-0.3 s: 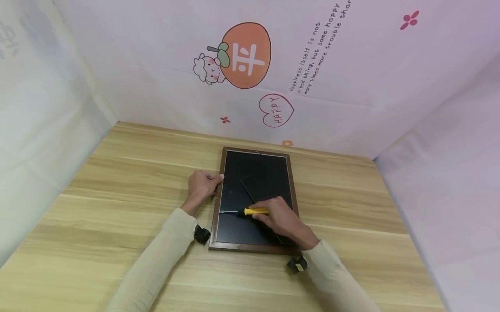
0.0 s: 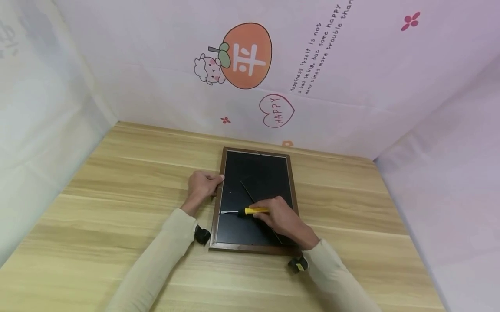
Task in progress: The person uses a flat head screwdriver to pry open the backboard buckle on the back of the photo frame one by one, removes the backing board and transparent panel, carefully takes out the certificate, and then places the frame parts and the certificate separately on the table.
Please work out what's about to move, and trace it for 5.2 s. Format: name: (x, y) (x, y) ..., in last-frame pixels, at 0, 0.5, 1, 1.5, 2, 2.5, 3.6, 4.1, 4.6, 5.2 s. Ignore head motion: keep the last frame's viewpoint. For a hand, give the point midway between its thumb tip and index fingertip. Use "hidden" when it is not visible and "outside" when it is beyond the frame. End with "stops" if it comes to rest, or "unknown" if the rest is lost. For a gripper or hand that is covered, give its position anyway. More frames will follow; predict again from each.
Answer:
right hand: (256, 212) (257, 212) (257, 215) (255, 217) (257, 214) (256, 212) (255, 218) (255, 220) (252, 222) (256, 218)

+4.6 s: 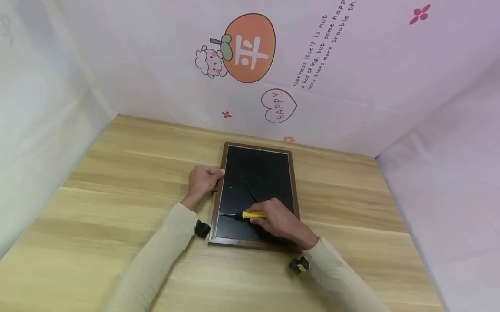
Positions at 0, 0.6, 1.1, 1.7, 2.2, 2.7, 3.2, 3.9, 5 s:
right hand: (253, 219) (257, 214) (255, 213) (255, 215) (255, 210) (256, 210) (256, 211) (253, 208) (250, 221)

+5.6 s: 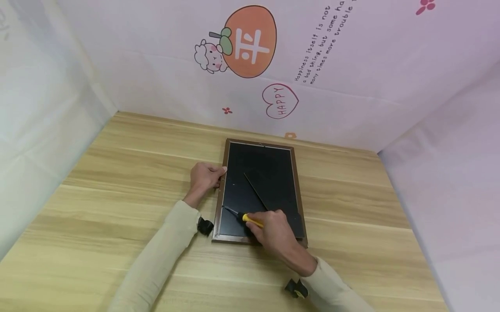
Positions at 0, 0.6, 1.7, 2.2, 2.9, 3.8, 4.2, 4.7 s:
yellow and black screwdriver: (245, 218) (244, 217) (250, 215) (252, 214) (265, 211) (324, 200) (339, 208) (346, 213)
right hand: (251, 221) (249, 221) (254, 219) (257, 217) (270, 214) (327, 202) (345, 209) (351, 215)

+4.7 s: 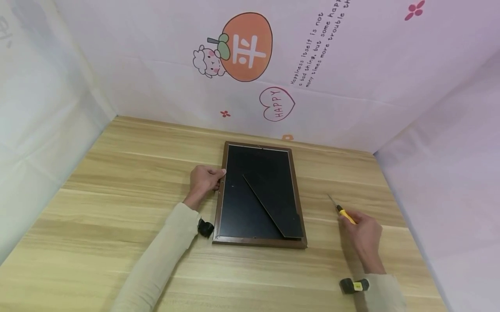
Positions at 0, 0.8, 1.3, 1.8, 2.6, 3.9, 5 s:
brown wooden photo frame: (259, 193) (259, 193) (259, 193) (259, 193) (260, 193) (250, 195) (246, 197)
black backing board with stand: (259, 192) (259, 192) (259, 192) (259, 192) (260, 192) (250, 195) (246, 196)
left hand: (229, 172) (229, 173) (228, 173) (228, 174) (230, 144) (211, 151) (190, 170)
right hand: (348, 214) (350, 220) (351, 219) (321, 210) (306, 209) (300, 198) (299, 187)

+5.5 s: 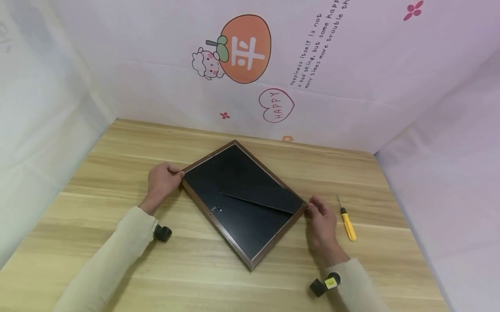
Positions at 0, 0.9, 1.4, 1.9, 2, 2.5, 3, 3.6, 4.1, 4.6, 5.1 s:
left hand: (186, 174) (184, 187) (190, 187) (200, 173) (199, 175) (195, 183) (193, 192) (192, 197) (191, 197) unknown
right hand: (317, 199) (310, 197) (310, 192) (312, 190) unknown

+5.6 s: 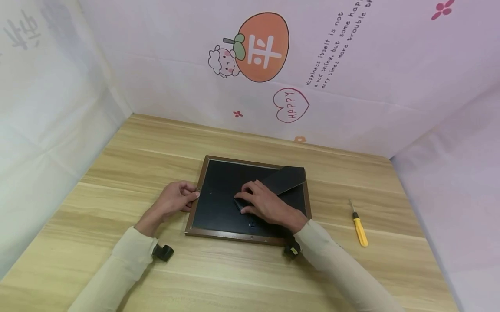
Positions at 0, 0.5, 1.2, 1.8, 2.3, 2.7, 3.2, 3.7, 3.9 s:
right hand: (242, 205) (243, 204) (243, 204) (238, 206) (240, 206) (268, 189) (302, 190) stops

